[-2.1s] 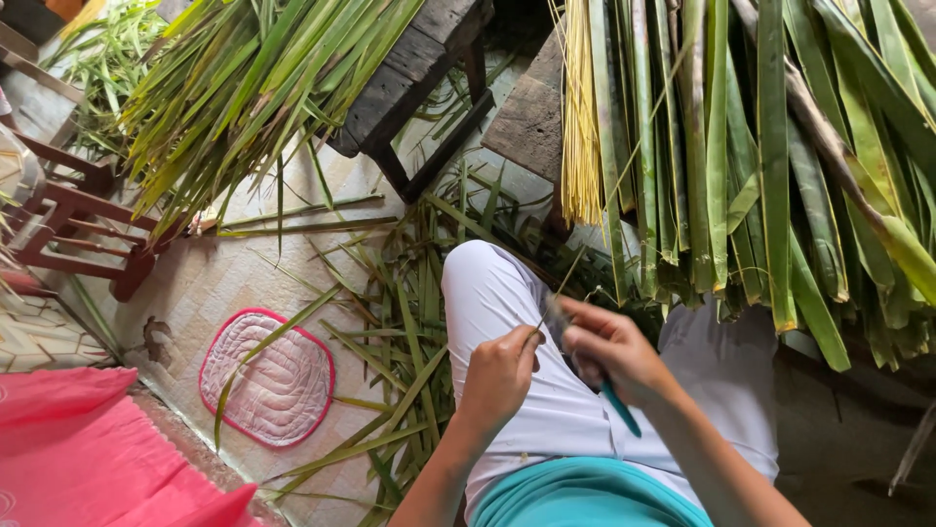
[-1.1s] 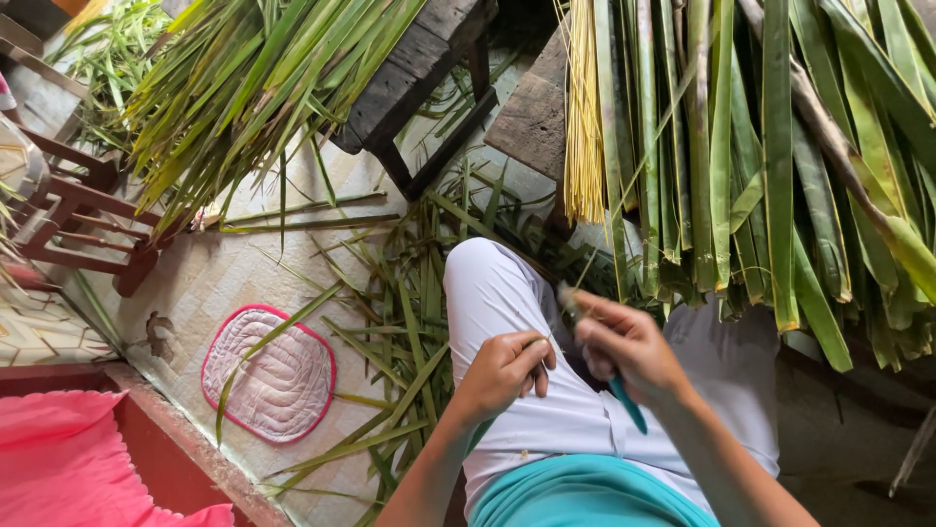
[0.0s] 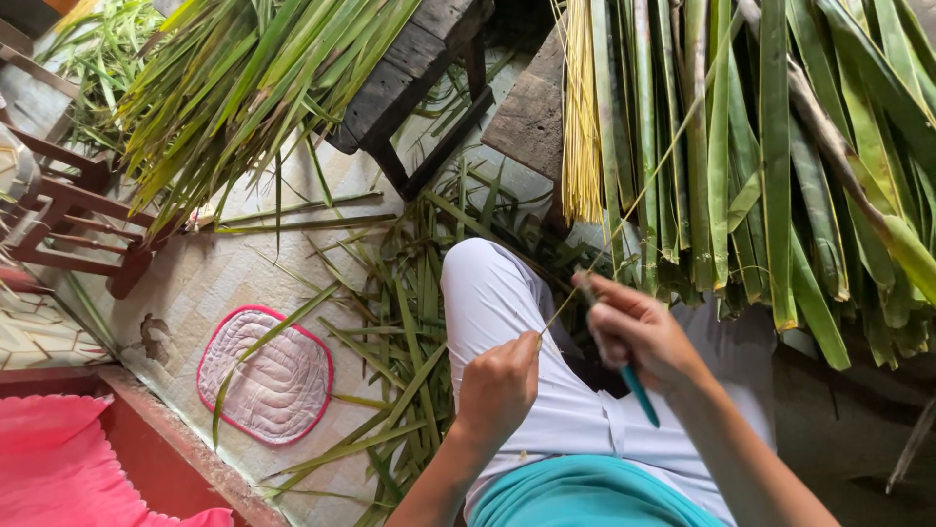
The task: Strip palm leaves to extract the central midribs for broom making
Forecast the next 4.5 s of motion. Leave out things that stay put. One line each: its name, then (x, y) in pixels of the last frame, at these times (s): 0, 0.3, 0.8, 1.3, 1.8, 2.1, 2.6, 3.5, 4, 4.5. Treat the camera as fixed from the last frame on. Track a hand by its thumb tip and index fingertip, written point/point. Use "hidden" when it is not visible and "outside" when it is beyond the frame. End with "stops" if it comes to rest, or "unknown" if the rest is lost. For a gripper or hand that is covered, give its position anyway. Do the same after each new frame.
teal-handled knife: (620, 357) (621, 359) (616, 363) (627, 357) (633, 350) (593, 388) (593, 387) (627, 357) (632, 353) (641, 350)
thin palm midrib with leaf remnant: (643, 190) (637, 195) (645, 183) (635, 211) (661, 206) (660, 195) (684, 189) (640, 223) (673, 206) (665, 216)
left hand: (529, 352)/(534, 338) (541, 351)/(550, 358) (540, 353)/(555, 367) (541, 358)/(547, 364) (533, 352)/(536, 337) (531, 346)/(535, 329) (526, 348)/(535, 324) (540, 362)/(555, 352) (529, 362)/(541, 332) (525, 372)/(539, 349)
right hand: (596, 314)/(577, 277) (600, 314)/(581, 280) (593, 316)/(580, 283) (601, 311)/(582, 281) (614, 298)/(598, 268) (565, 349)/(545, 318) (565, 346)/(545, 315) (609, 313)/(592, 277) (618, 304)/(603, 271) (628, 300)/(612, 268)

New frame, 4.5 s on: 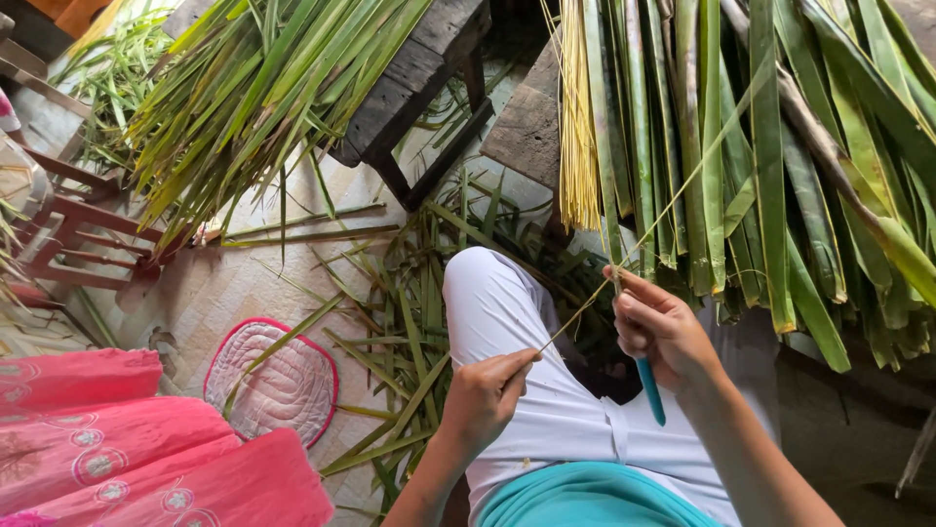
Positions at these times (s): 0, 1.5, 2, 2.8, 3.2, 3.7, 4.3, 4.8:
teal-handled knife: (638, 353) (629, 358) (631, 356) (620, 357) (617, 351) (599, 385) (614, 376) (651, 372)
thin palm midrib with leaf remnant: (658, 220) (674, 207) (652, 219) (588, 265) (533, 274) (565, 313) (572, 319) (570, 344)
left hand: (523, 377)/(537, 354) (514, 368)/(525, 348) (526, 365)/(532, 351) (568, 349)/(562, 299) (563, 303)/(567, 303) (563, 318)/(564, 313) (567, 336)/(571, 320) (567, 355)/(574, 355)
right hand: (624, 303)/(607, 272) (611, 309)/(596, 273) (609, 307)/(594, 270) (599, 311)/(590, 273) (591, 314)/(585, 272) (581, 336)/(572, 299) (597, 339)/(584, 312) (634, 323)/(628, 278)

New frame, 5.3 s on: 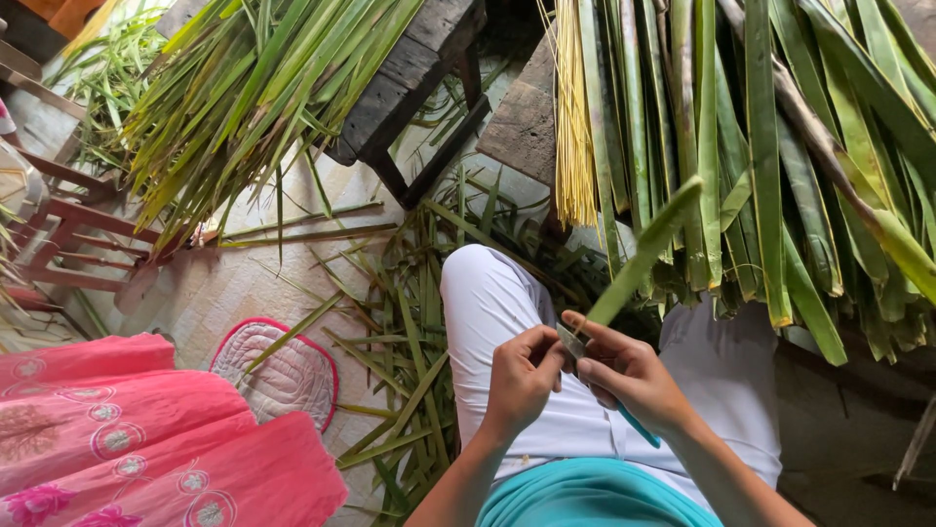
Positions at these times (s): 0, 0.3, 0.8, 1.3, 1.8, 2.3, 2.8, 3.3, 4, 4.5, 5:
teal-handled knife: (608, 391) (639, 364) (637, 346) (607, 363) (616, 336) (627, 346) (586, 367) (587, 383) (624, 346) (627, 345) (606, 373)
thin palm midrib with leaf remnant: (563, 344) (566, 353) (560, 355) (542, 361) (522, 388) (512, 320) (529, 325) (540, 329) (544, 342) (544, 353) (552, 334)
left hand: (566, 348)/(573, 354) (565, 361)/(569, 366) (555, 370)/(558, 373) (550, 357)/(561, 345) (531, 388)/(547, 365) (489, 336)/(499, 329) (532, 331)/(541, 321) (536, 335)/(547, 332) (534, 354)/(550, 352) (535, 366)/(550, 362) (551, 344)/(562, 333)
right hand: (582, 369)/(567, 315) (616, 325)/(600, 286) (616, 300)/(604, 275) (581, 323)/(571, 279) (594, 296)/(587, 260) (607, 292)/(578, 277) (561, 327)/(554, 293) (564, 341)/(552, 308) (603, 298)/(581, 267) (610, 299)/(593, 266) (580, 335)/(562, 301)

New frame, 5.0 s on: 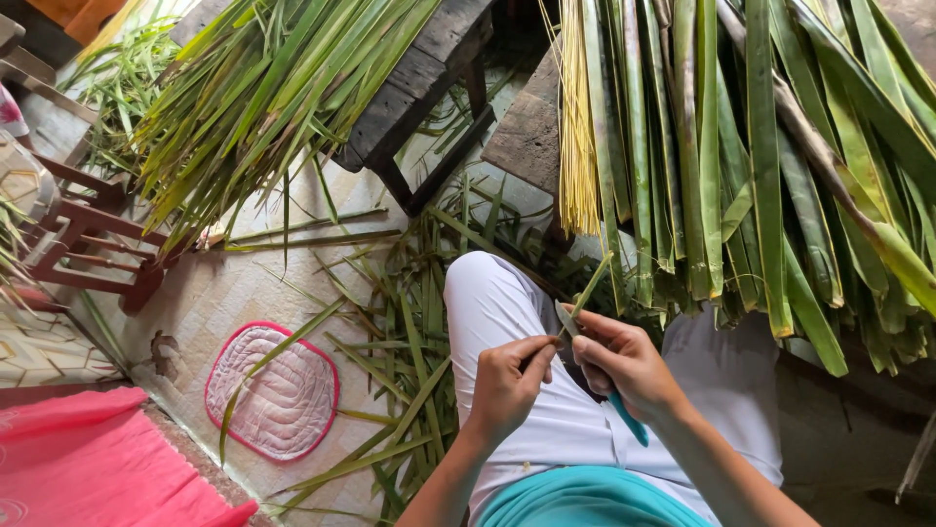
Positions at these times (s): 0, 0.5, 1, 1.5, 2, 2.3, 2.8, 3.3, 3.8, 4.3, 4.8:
teal-handled knife: (605, 382) (626, 347) (631, 358) (622, 364) (624, 352) (602, 374) (632, 353) (628, 357) (613, 374) (594, 393) (605, 379)
thin palm midrib with leaf remnant: (553, 343) (543, 365) (501, 339) (490, 334) (487, 340) (510, 348) (511, 386) (505, 378) (509, 375) (512, 373) (505, 380)
left hand: (551, 352)/(562, 342) (538, 374)/(552, 370) (500, 342)/(511, 339) (496, 332)/(500, 333) (499, 333)/(501, 334) (537, 329)/(542, 331) (549, 357)/(555, 352) (539, 358)/(543, 339) (541, 352)/(545, 340) (541, 351)/(546, 339) (533, 356)/(543, 354)
right hand: (580, 344)/(563, 310) (609, 303)/(598, 270) (612, 301)/(582, 286) (599, 312)/(584, 291) (601, 313)/(597, 282) (578, 335)/(576, 294) (612, 303)/(595, 278) (610, 303)/(594, 276) (590, 323)/(571, 296) (568, 350)/(545, 324) (579, 331)/(558, 306)

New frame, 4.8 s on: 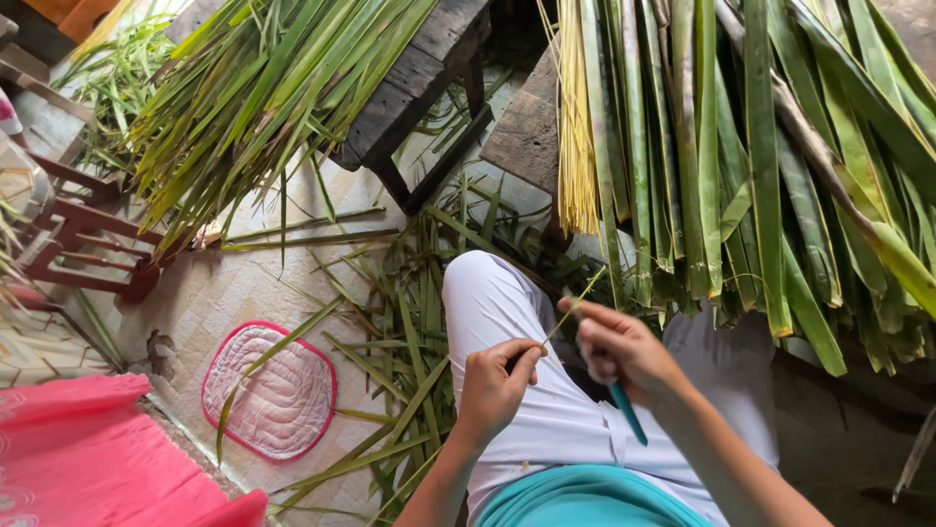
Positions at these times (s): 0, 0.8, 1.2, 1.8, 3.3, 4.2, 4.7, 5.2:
teal-handled knife: (608, 378) (607, 374) (608, 373) (616, 366) (639, 359) (618, 393) (642, 363) (639, 352)
thin palm midrib with leaf remnant: (507, 378) (510, 376) (510, 377) (509, 380) (538, 361) stops
right hand: (583, 329)/(562, 304) (585, 324)/(566, 299) (586, 326)/(568, 292) (596, 318)/(578, 285) (626, 300)/(614, 265) (595, 340)/(573, 309) (629, 304)/(611, 272) (625, 295)/(608, 261)

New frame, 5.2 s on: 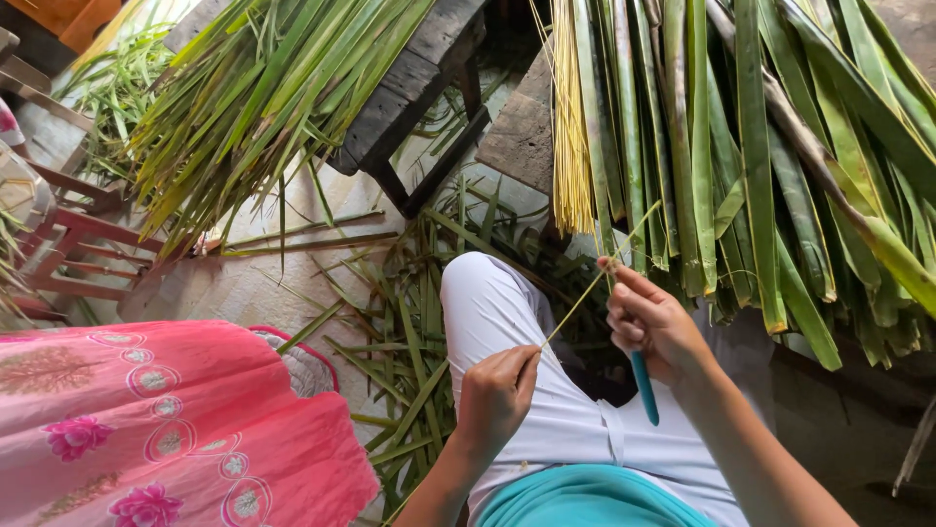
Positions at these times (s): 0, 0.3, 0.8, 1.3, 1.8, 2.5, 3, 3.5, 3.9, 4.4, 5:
teal-handled knife: (633, 347) (620, 362) (632, 355) (640, 347) (627, 361) (586, 408) (670, 365) (653, 398) (654, 384) (640, 390) (640, 392)
thin palm midrib with leaf remnant: (531, 359) (541, 339) (538, 350) (532, 354) (530, 361) (521, 361) (465, 288) (572, 98) (566, 106) hidden hidden
long green palm leaf: (595, 145) (595, 145) (595, 145) (595, 145) (595, 145) (595, 145) (595, 145) (595, 145) (595, 145) (606, 138) (588, 112)
left hand: (534, 361)/(537, 350) (536, 354)/(540, 342) (531, 363)/(535, 351) (523, 368)/(527, 356) (534, 361)/(547, 361) (537, 354)/(541, 339) (506, 305)/(510, 309) (578, 196)/(575, 198) (552, 189)/(573, 183) (619, 299)/(609, 292) (579, 264)/(598, 277)
right hand: (618, 292)/(600, 259) (603, 306)/(585, 278) (613, 298)/(593, 267) (627, 290)/(611, 258) (613, 305)/(596, 274) (560, 361)/(547, 331) (665, 302)/(659, 268) (643, 346)/(629, 317) (644, 338)/(641, 305) (631, 347)/(624, 319) (627, 351)/(617, 323)

